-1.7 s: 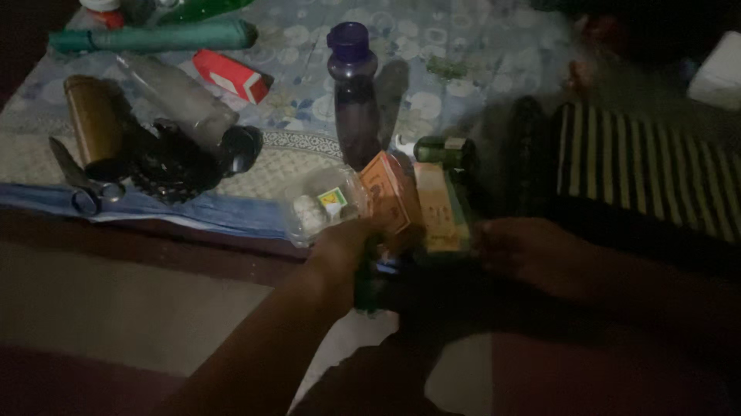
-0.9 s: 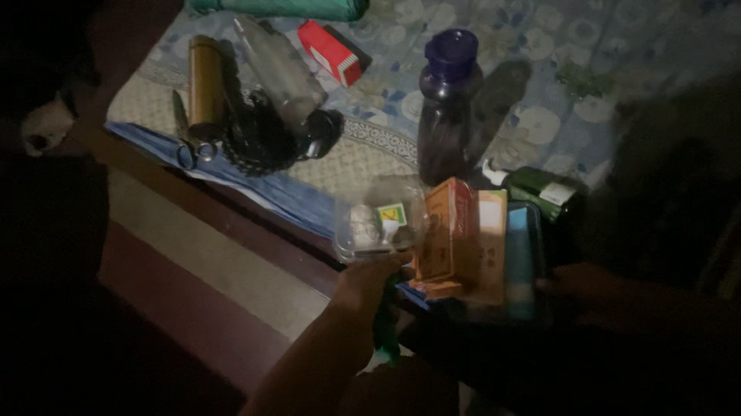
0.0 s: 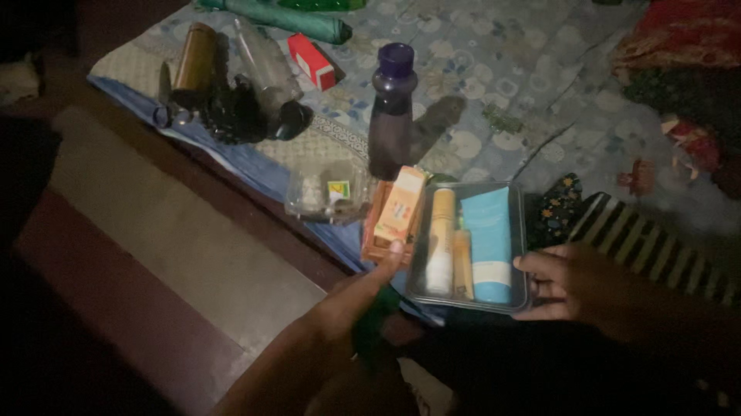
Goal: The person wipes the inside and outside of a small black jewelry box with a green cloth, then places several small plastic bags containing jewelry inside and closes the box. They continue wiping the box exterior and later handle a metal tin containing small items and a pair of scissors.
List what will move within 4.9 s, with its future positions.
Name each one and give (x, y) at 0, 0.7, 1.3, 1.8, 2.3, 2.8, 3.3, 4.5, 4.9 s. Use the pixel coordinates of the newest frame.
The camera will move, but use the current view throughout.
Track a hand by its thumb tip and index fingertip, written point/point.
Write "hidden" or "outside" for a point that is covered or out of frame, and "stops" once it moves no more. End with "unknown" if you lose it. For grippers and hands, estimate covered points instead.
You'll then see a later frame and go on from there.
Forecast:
clear plastic container with cosmetic tubes: (468, 246) (344, 236) (348, 229) (346, 222) (340, 216) (321, 233) (305, 264) (202, 346) (158, 308)
orange Myntra cardboard box: (380, 225) (414, 219) (414, 219) (414, 219) (437, 268) (427, 226) (397, 183) (25, 291) outside
small peach cosmetic carton: (401, 205) (431, 217) (431, 217) (431, 217) (431, 217) (431, 217) (431, 217) (431, 217) hidden
green cloth: (376, 321) (323, 366) (331, 354) (328, 344) (329, 339) (319, 360) (301, 396) (189, 387) (154, 328)
left hand: (385, 247)/(400, 284) (314, 264)/(336, 287) (320, 261)/(346, 276) (322, 252)/(336, 267) (313, 253)/(334, 260) (295, 274)/(322, 284) (269, 288)/(306, 304) (137, 267)/(199, 290) (43, 213)/(137, 236)
right hand: (515, 269)/(506, 267) (438, 205)/(412, 225) (432, 262)/(406, 240) (427, 265)/(420, 248) (457, 250)/(464, 259) (427, 203)/(442, 222) (422, 133)/(410, 159) (204, 233)/(223, 221) (118, 28)/(140, 125)

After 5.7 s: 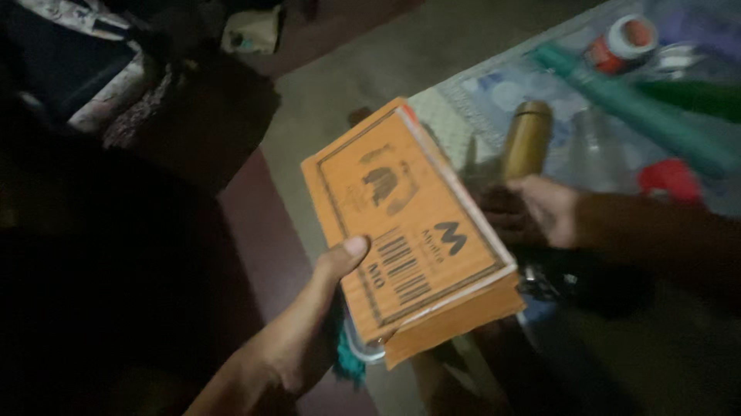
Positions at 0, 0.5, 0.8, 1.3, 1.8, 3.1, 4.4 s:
clear plastic container with cosmetic tubes: (365, 344) (387, 335) (394, 327) (385, 327) outside outside outside
orange Myntra cardboard box: (408, 225) (434, 206) (434, 201) (402, 207) (345, 320) (248, 415) (187, 355)
metal scissors: (471, 162) (478, 151) (482, 144) (489, 133) (415, 198) (194, 247) (211, 329)
green cloth: (347, 356) (368, 348) (377, 346) (376, 342) hidden outside hidden
left hand: (354, 239)/(370, 264) (370, 232)/(392, 246) (377, 230)/(389, 244) (366, 223)/(378, 253) (330, 383)/(336, 380) outside outside
right hand: (501, 189)/(491, 198) (492, 206)/(483, 207) (489, 196)/(479, 194) (477, 135)/(461, 127) (381, 196)/(367, 182) (202, 246)/(179, 225) (189, 319)/(197, 314)

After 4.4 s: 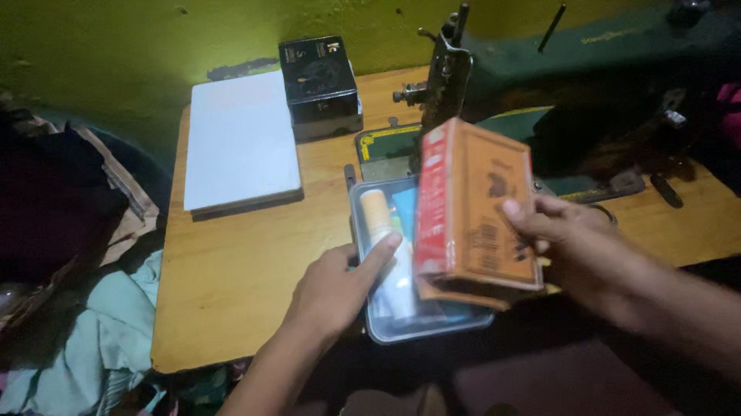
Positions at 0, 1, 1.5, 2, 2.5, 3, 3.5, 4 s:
clear plastic container with cosmetic tubes: (405, 263) (383, 236) (404, 257) (331, 272) (320, 260) (317, 253) (352, 247) (368, 253)
orange Myntra cardboard box: (480, 214) (480, 173) (480, 173) (499, 163) (501, 142) stops
green cloth: hidden (466, 224) (478, 220) (487, 217) (520, 182) (556, 202) (520, 202) (399, 210)
left hand: (391, 249)/(377, 276) (394, 161)/(428, 187) (393, 265)/(387, 177) (331, 278)/(259, 232) (299, 273)/(232, 262) (345, 316)/(316, 222) (282, 219)/(258, 205) (287, 225)/(302, 216)
right hand: (502, 212)/(500, 219) (461, 220)/(443, 192) (483, 241)/(441, 204) (540, 223)/(491, 202) (559, 192)/(519, 160) (593, 236)/(553, 203) (530, 204)/(526, 180) (412, 259)/(381, 219)

